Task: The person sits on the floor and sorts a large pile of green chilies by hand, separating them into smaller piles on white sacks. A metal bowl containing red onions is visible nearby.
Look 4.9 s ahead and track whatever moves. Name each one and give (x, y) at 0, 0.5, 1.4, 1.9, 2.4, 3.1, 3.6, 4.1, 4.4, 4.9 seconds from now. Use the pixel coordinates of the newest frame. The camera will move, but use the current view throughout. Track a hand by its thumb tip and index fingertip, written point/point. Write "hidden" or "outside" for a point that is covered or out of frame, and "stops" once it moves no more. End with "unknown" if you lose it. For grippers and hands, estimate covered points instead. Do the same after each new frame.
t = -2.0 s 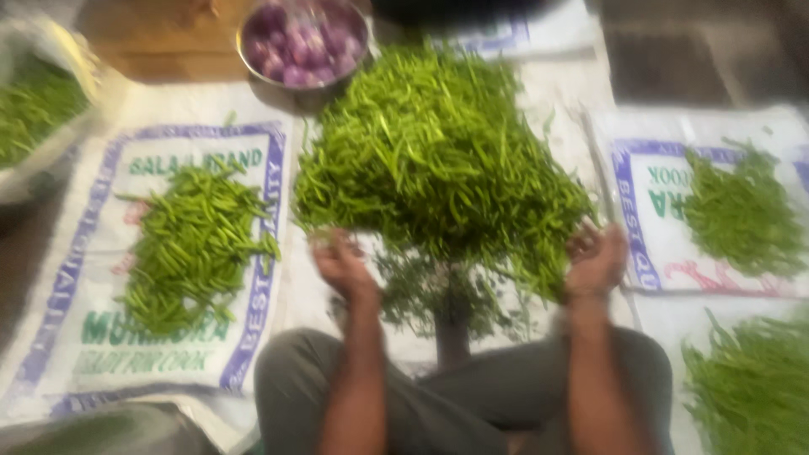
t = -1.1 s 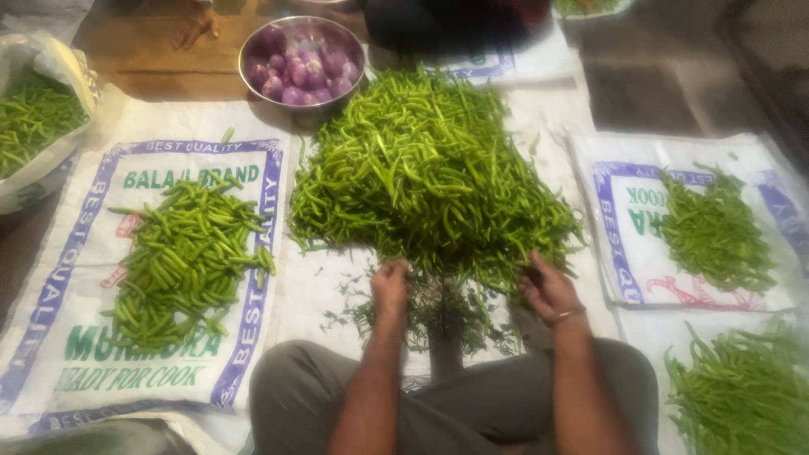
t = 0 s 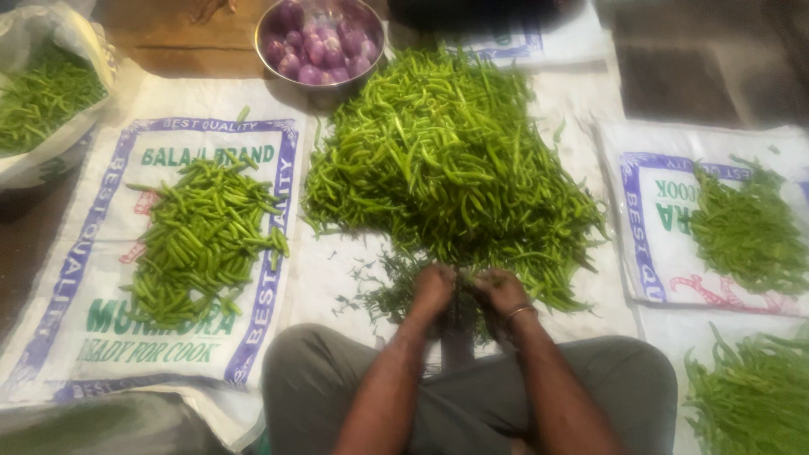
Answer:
left hand: (450, 276)/(448, 270) (467, 284)/(468, 269) (403, 252)/(400, 246) (482, 278)/(480, 270) (471, 274)/(470, 269) (462, 278)/(461, 269) (470, 272)/(473, 268) (426, 267)/(418, 258) (454, 279)/(451, 272) (473, 282)/(470, 273)
right hand: (478, 279)/(479, 274) (480, 279)/(480, 277) (511, 258)/(519, 247) (491, 285)/(487, 276) (477, 289)/(478, 277) (564, 260)/(568, 252) (493, 294)/(492, 292) (586, 265)/(581, 255) (528, 278)/(528, 273) (493, 289)/(492, 294)

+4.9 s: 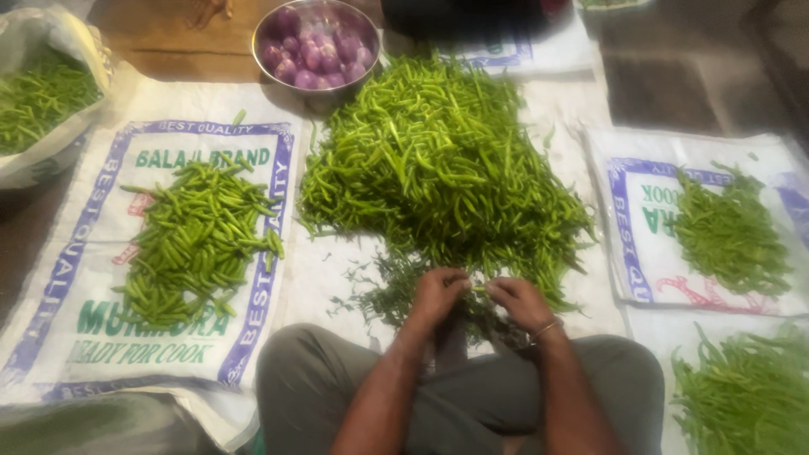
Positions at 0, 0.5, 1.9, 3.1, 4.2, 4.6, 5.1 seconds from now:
green chili: hidden hidden hidden hidden (475, 290) (456, 284) hidden
left hand: (469, 282)/(466, 274) (463, 279)/(462, 275) (465, 281)/(464, 275) (446, 281)/(441, 277) (451, 290)/(448, 284) (453, 286)/(451, 276) (347, 238)/(351, 241)
right hand: (488, 289)/(487, 294) (494, 279)/(491, 273) (472, 294)/(472, 280) (503, 309)/(513, 305) (485, 292)/(486, 284) (473, 288)/(474, 281) (529, 250)/(532, 246)

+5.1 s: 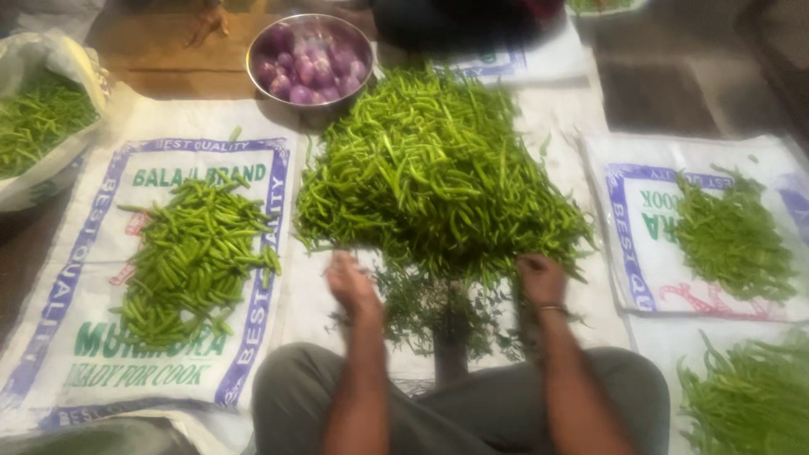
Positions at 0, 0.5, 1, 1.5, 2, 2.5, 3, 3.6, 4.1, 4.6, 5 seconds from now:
green chili: hidden hidden (476, 292) (467, 285) (458, 298) (391, 257) hidden hidden hidden hidden hidden
left hand: (339, 251)/(344, 253) (415, 266)/(417, 268) (430, 277)/(429, 275) (446, 283)/(444, 278) (459, 303)/(462, 288) (393, 247)/(386, 255) (403, 265)/(401, 260) (448, 287)/(448, 282) (464, 307)/(464, 293) (456, 295)/(455, 290) (329, 259)/(321, 264)
right hand: (525, 258)/(528, 254) (518, 279)/(522, 277) (484, 295)/(481, 284) (476, 291)/(469, 282) (478, 298)/(476, 283) (534, 256)/(536, 252) (519, 279)/(527, 278) (481, 295)/(483, 285) (488, 302)/(484, 292) (476, 293)/(475, 287) (539, 263)/(545, 264)

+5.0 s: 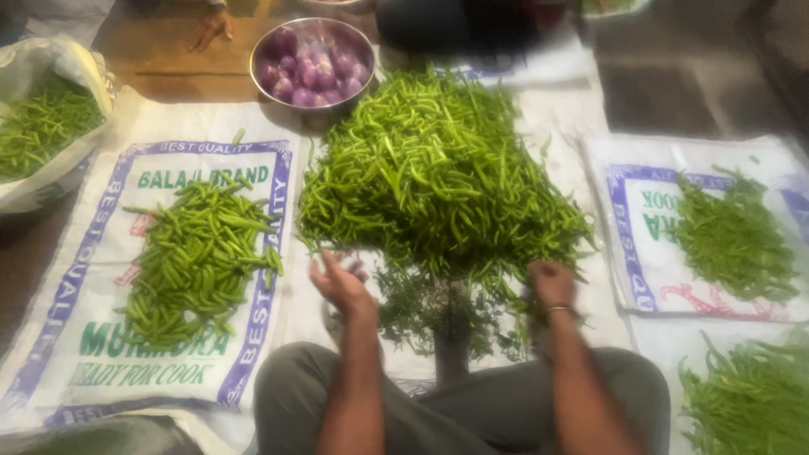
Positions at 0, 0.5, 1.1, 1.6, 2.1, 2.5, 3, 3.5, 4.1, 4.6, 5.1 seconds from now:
green chili: hidden hidden hidden hidden (474, 285) (549, 283) hidden hidden hidden hidden hidden
left hand: (326, 255)/(318, 261) (461, 288)/(459, 287) (430, 289)/(418, 293) (456, 290)/(450, 287) (460, 281)/(462, 278) (416, 269)/(415, 260) (437, 286)/(435, 282) (446, 290)/(446, 284) (440, 279)/(439, 274) stops
right hand: (535, 259)/(540, 261) (499, 267)/(498, 266) (546, 269)/(546, 258) (509, 271)/(512, 276) (483, 294)/(480, 288) (545, 314)/(543, 282) (517, 285)/(517, 282) (510, 289)/(510, 281) (546, 278)/(548, 275) (524, 281)/(526, 278) (522, 266)/(528, 259)

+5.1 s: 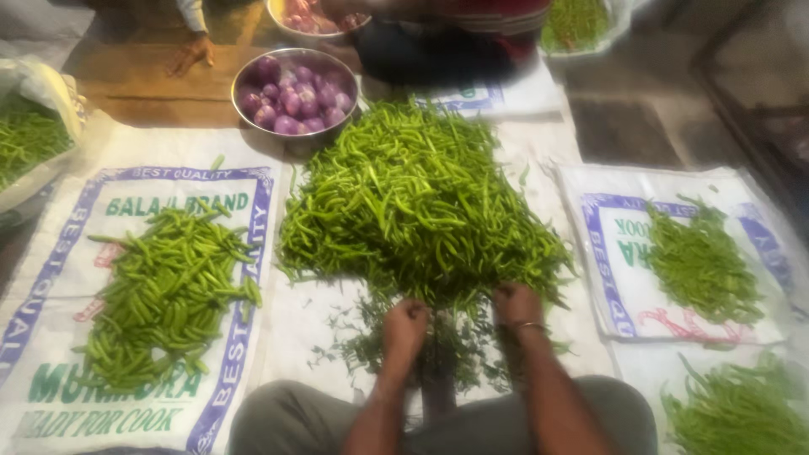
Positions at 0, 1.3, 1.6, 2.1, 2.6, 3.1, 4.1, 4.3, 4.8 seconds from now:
left hand: (424, 312)/(422, 307) (441, 309)/(445, 305) (403, 310)/(392, 293) (449, 328)/(445, 312) (439, 312)/(440, 304) (427, 312)/(428, 305) (389, 290)/(390, 289) (407, 307)/(408, 306) (414, 307)/(414, 303)
right hand: (498, 295)/(503, 289) (553, 298)/(554, 298) (516, 316)/(512, 306) (504, 300)/(505, 288) (464, 326)/(464, 304) (450, 316)/(449, 310) (501, 308)/(504, 306) (467, 332)/(464, 323) (459, 322)/(462, 317)

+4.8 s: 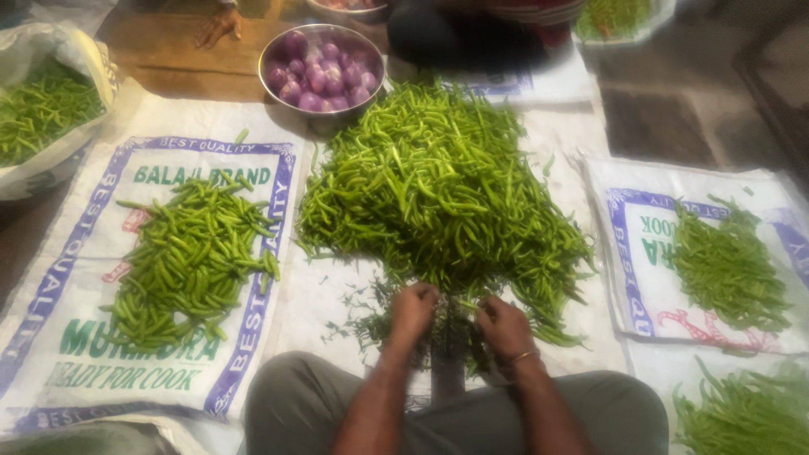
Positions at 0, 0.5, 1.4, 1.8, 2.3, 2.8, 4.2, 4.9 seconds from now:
green chili: (470, 306) (467, 311) (449, 301) (347, 254) hidden hidden hidden hidden
left hand: (434, 292)/(434, 288) (444, 301)/(446, 302) (446, 305)/(446, 298) (360, 255)/(356, 254) (402, 268)/(401, 274) (445, 300)/(446, 297) (383, 266)/(386, 268) (470, 315)/(468, 316)
right hand: (478, 309)/(482, 305) (478, 311)/(480, 308) (467, 305)/(466, 297) (540, 282)/(546, 277) (496, 299)/(498, 293) (478, 311)/(478, 304) (495, 312)/(497, 308) (483, 315)/(486, 314)

